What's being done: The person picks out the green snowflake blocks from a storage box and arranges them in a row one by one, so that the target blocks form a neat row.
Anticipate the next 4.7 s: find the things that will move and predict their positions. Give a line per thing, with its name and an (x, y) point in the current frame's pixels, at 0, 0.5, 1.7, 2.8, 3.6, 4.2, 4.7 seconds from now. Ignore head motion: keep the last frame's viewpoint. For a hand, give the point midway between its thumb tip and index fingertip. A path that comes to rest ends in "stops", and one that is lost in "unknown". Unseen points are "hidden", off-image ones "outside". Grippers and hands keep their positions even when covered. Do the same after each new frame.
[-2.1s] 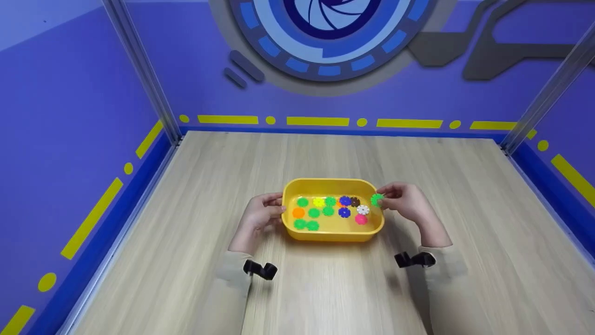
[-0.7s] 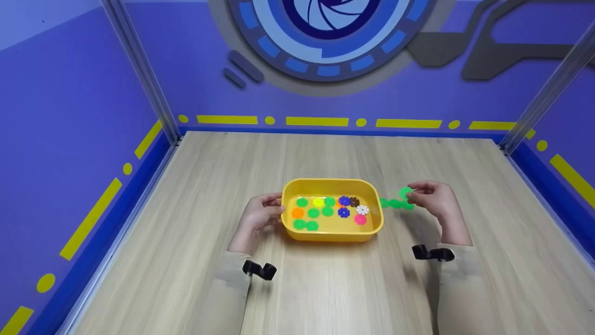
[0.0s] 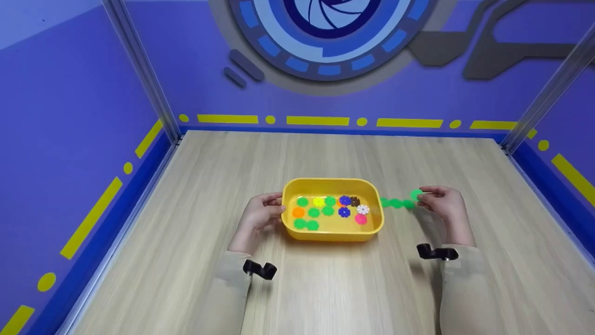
right hand: (422, 195) (425, 200) (427, 204) (431, 199) (424, 190) (410, 186) (398, 187)

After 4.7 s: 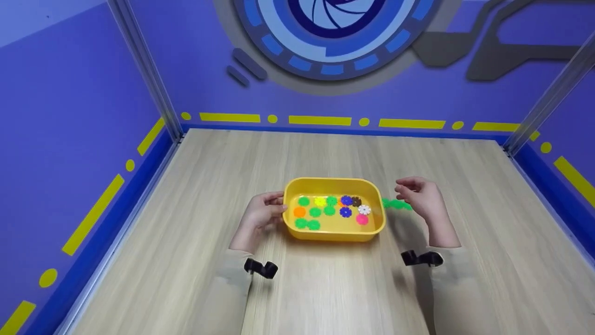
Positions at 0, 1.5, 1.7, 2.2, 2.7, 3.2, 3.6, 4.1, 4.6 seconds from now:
green snowflake block: (314, 225) (314, 225) (314, 225) (314, 225) (312, 225) (317, 223) (322, 222) (336, 216) (356, 208)
right hand: (400, 187) (338, 209) (328, 214) (316, 223) (312, 227) (319, 226) (327, 224) (340, 217) (360, 210)

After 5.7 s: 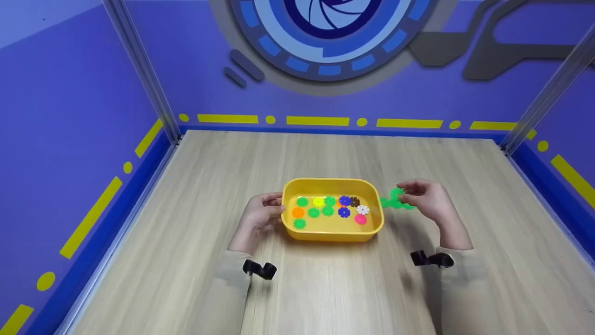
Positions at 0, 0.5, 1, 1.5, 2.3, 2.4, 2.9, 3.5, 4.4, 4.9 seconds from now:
green snowflake block: (397, 194) (414, 191) (423, 192) (429, 193) (433, 200) (433, 201) stops
right hand: (401, 195) (418, 192) (427, 192) (434, 194) (438, 202) (438, 203) (439, 206) (442, 205) (444, 198) (442, 196)

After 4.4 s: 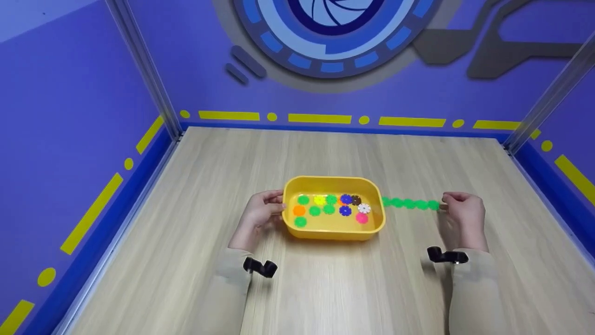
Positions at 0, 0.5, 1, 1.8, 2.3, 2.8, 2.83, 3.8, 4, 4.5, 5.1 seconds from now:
right hand: (446, 198) (444, 195) (441, 190) (418, 184) (402, 185) (386, 189) (385, 189) (336, 203) (328, 206) (312, 215) (304, 220)

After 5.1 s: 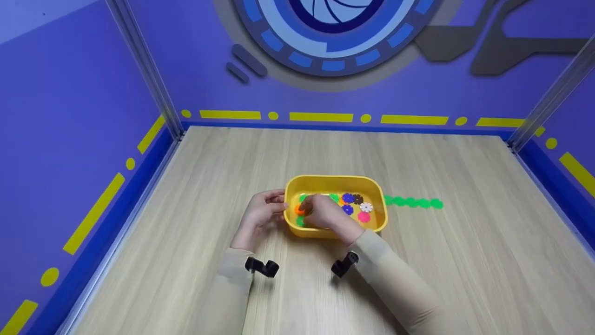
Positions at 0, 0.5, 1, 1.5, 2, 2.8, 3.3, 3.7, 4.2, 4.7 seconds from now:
green snowflake block: (301, 221) (301, 222) (303, 224) (304, 225) (317, 221) (347, 209) (371, 197) (394, 189) (419, 184) (438, 184)
right hand: (306, 219) (303, 225) (304, 229) (308, 228) (321, 221) (352, 208) (377, 197) (399, 189) (426, 184) (444, 184)

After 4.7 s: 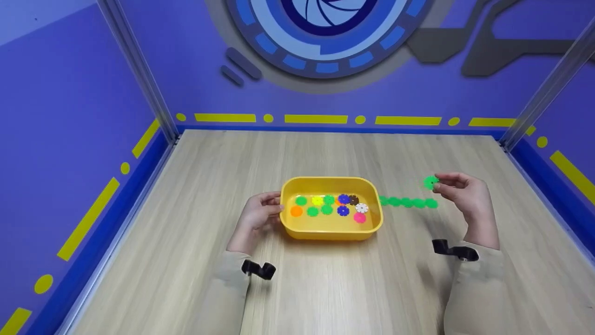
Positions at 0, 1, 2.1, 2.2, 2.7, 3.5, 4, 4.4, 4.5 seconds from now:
green snowflake block: (431, 183) (445, 195) (444, 202) stops
right hand: (437, 183) (448, 198) (451, 205) (451, 205) (451, 202) (441, 191) (435, 187) (431, 184) (430, 183)

